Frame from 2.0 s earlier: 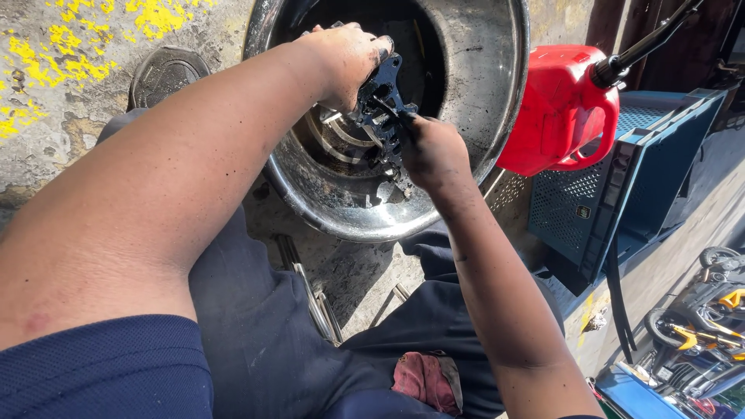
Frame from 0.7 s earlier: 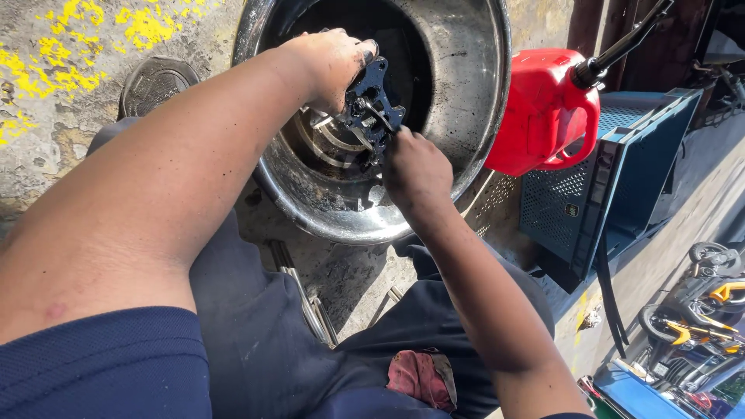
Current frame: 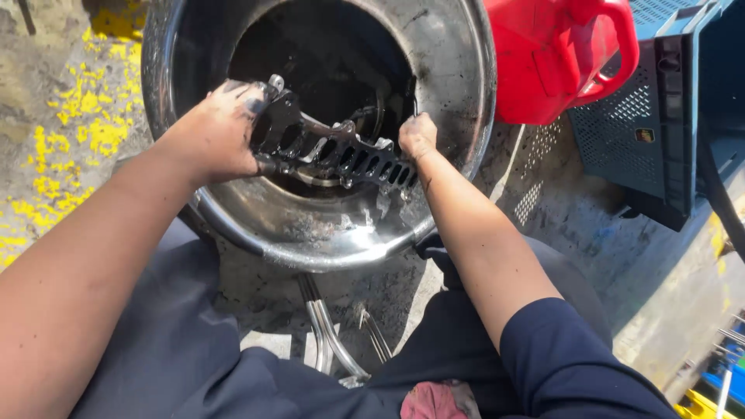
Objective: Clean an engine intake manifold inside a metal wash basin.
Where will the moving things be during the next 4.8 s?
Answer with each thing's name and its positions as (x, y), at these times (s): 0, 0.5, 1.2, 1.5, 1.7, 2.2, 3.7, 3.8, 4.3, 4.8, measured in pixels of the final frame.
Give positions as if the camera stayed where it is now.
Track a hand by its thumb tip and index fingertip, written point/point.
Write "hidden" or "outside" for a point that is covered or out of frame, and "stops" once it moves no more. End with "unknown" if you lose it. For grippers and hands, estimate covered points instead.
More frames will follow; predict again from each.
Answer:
black metal intake manifold: (329, 151) (340, 147) (332, 154) (329, 150) (312, 154) (289, 160) (292, 176) (293, 178) (290, 174) (296, 177)
small black wire brush: (414, 100) (405, 120) (402, 103) (377, 101) (329, 145) (290, 138) (316, 157) (320, 153) (313, 143) (286, 150)
left hand: (273, 167)/(272, 107) (277, 157)/(276, 97) (269, 171)/(277, 112) (274, 159)/(266, 104) (264, 166)/(262, 107) (257, 174)/(261, 109) (247, 180)/(259, 116) (249, 180)/(257, 114) (252, 182)/(253, 113) (254, 179)/(260, 109)
right hand: (410, 110)/(411, 117) (396, 121)/(400, 124) (421, 116)/(422, 117) (405, 113)/(405, 113) (356, 156)/(368, 153) (315, 148)/(333, 155) (321, 159)/(333, 176) (322, 155)/(339, 175) (318, 151)/(341, 154) (287, 152)/(308, 151)

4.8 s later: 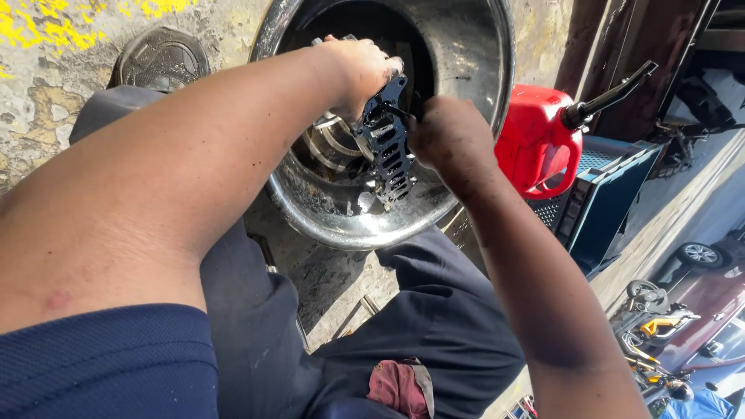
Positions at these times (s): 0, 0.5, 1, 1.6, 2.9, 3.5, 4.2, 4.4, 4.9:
black metal intake manifold: (384, 140) (387, 135) (384, 137) (385, 139) (372, 128) (384, 135) (387, 133) (383, 135) (386, 144)
small black wire brush: (403, 114) (404, 111) (408, 122) (404, 114) (389, 117) (405, 130) (409, 127) (393, 119) (389, 116)
right hand: (407, 116)/(417, 124) (414, 109)/(432, 135) (418, 125)/(425, 149) (400, 117)/(403, 144) (409, 130)/(411, 138) (413, 135)/(420, 150) (417, 139)/(425, 155) (391, 118)/(403, 142) (395, 121)/(403, 142)

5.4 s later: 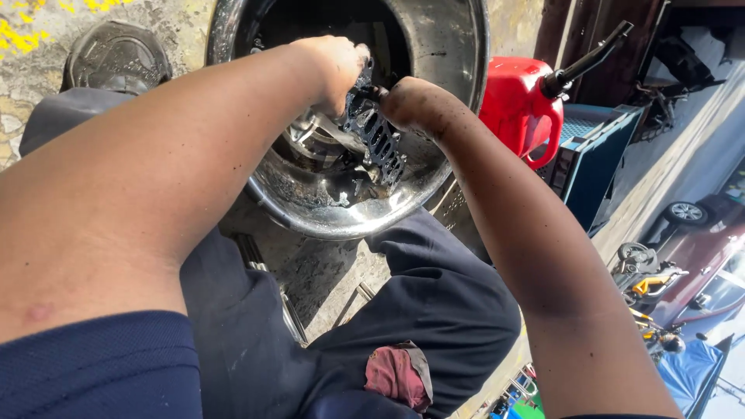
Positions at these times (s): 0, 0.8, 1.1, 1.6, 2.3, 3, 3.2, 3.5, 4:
black metal intake manifold: (369, 130) (367, 131) (372, 130) (373, 125) (380, 123) (383, 130) (388, 137) stops
small black wire brush: (376, 94) (403, 104) (385, 104) (390, 113) (407, 112) (382, 114) (369, 114) (393, 114) (375, 111)
left hand: (328, 114)/(348, 63) (335, 119)/(353, 71) (344, 120)/(363, 64) (346, 112)/(368, 62) (348, 109)/(366, 62) (347, 105)/(365, 66) (351, 112)/(371, 72) (354, 129)/(361, 75) (349, 121)/(367, 72)
right hand: (392, 105)/(402, 121) (430, 120)/(428, 124) (398, 114)/(408, 124) (397, 119)/(404, 129) (406, 118)/(423, 137) (390, 111)/(397, 129) (382, 124)/(385, 138) (396, 116)/(401, 141) (401, 117)/(403, 122)

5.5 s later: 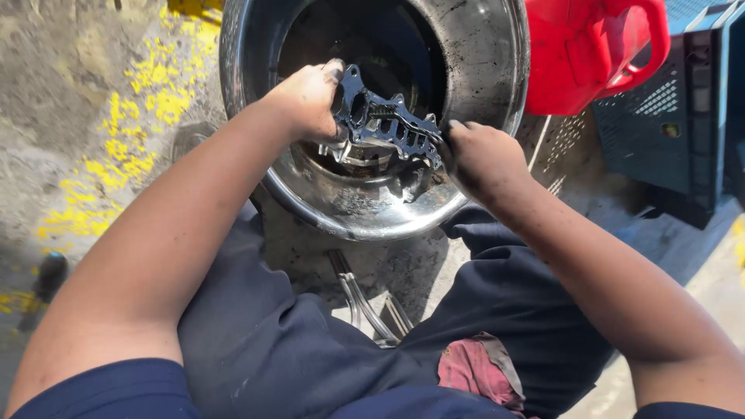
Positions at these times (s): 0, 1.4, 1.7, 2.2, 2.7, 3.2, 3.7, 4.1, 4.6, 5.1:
black metal intake manifold: (383, 126) (419, 116) (418, 117) (416, 117) (412, 116) (405, 121) (389, 129) (373, 120) (381, 123) (368, 119)
small black wire brush: (421, 128) (462, 129) (459, 131) (457, 132) (452, 132) (434, 123) (375, 99) (375, 102) (397, 103) (377, 98)
left hand: (332, 127)/(330, 86) (339, 136)/(364, 92) (377, 126)/(373, 96) (377, 114)/(367, 87) (371, 114)/(371, 97) (345, 137)/(354, 66) (356, 136)/(359, 87) (347, 138)/(355, 78) (341, 130)/(339, 97) (344, 135)/(349, 78)
right hand: (434, 141)/(448, 136) (479, 146)/(489, 150) (474, 150)/(485, 156) (472, 153)/(484, 158) (470, 147)/(483, 155) (448, 133)/(454, 134) (392, 117)/(388, 114) (403, 104)/(403, 110) (420, 127)/(416, 124) (377, 97)/(391, 85)

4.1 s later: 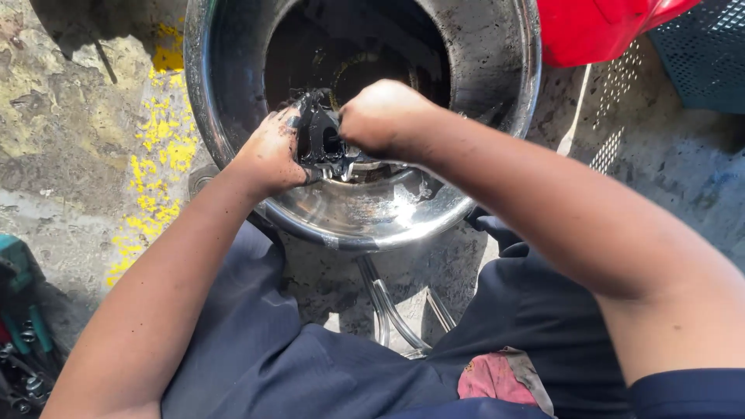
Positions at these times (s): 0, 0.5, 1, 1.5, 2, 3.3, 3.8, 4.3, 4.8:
black metal intake manifold: (343, 145) (356, 143) (338, 146) (336, 148) (349, 145) (389, 224) (357, 139) stops
small black wire brush: (338, 130) (362, 125) (343, 122) (331, 126) (345, 129) hidden (359, 141) (376, 143) (351, 146)
left hand: (319, 171)/(315, 108) (315, 161)/(310, 126) (318, 167)/(310, 109) (317, 164)/(309, 112) (321, 170)/(312, 99) (319, 163)/(310, 112) (319, 158)/(312, 91) (322, 170)/(309, 96) (316, 155)/(308, 80)
right hand: (367, 126)/(370, 131) (390, 146)/(387, 142) (341, 123)/(356, 103) (344, 132)/(353, 137) (359, 139)/(351, 145) (380, 153)/(369, 147) (364, 130)/(364, 135) (364, 127)/(362, 135) (358, 128)/(352, 141)

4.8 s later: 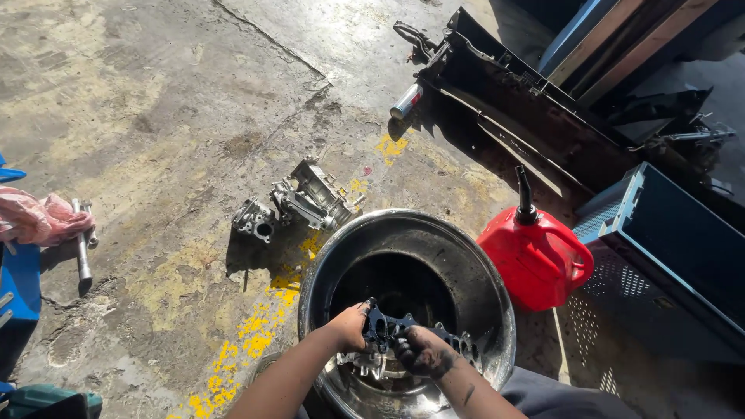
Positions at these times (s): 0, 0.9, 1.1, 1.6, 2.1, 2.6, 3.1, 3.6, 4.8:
black metal intake manifold: (398, 338) (398, 338) (400, 333) (393, 330) (405, 326) (382, 320) (410, 334) (397, 341) (406, 342)
small black wire brush: (395, 341) (399, 339) (400, 338) (399, 326) (406, 309) (406, 312) (406, 316) (392, 324) (411, 325)
left hand: (370, 346)/(372, 300) (372, 350)/(374, 310) (375, 349)/(378, 309) (377, 352)/(380, 315) (376, 335)/(378, 293) (378, 343)/(380, 298) (369, 348)/(375, 313) (372, 350)/(375, 303) (367, 343)/(371, 314)
right hand: (400, 330)/(396, 337) (400, 328)/(402, 328) (410, 333)/(413, 333) (405, 340)/(405, 342) (419, 310)/(418, 311) (399, 327)/(404, 330) (412, 326)/(415, 326) (396, 329)/(406, 330) (438, 323)/(439, 322)

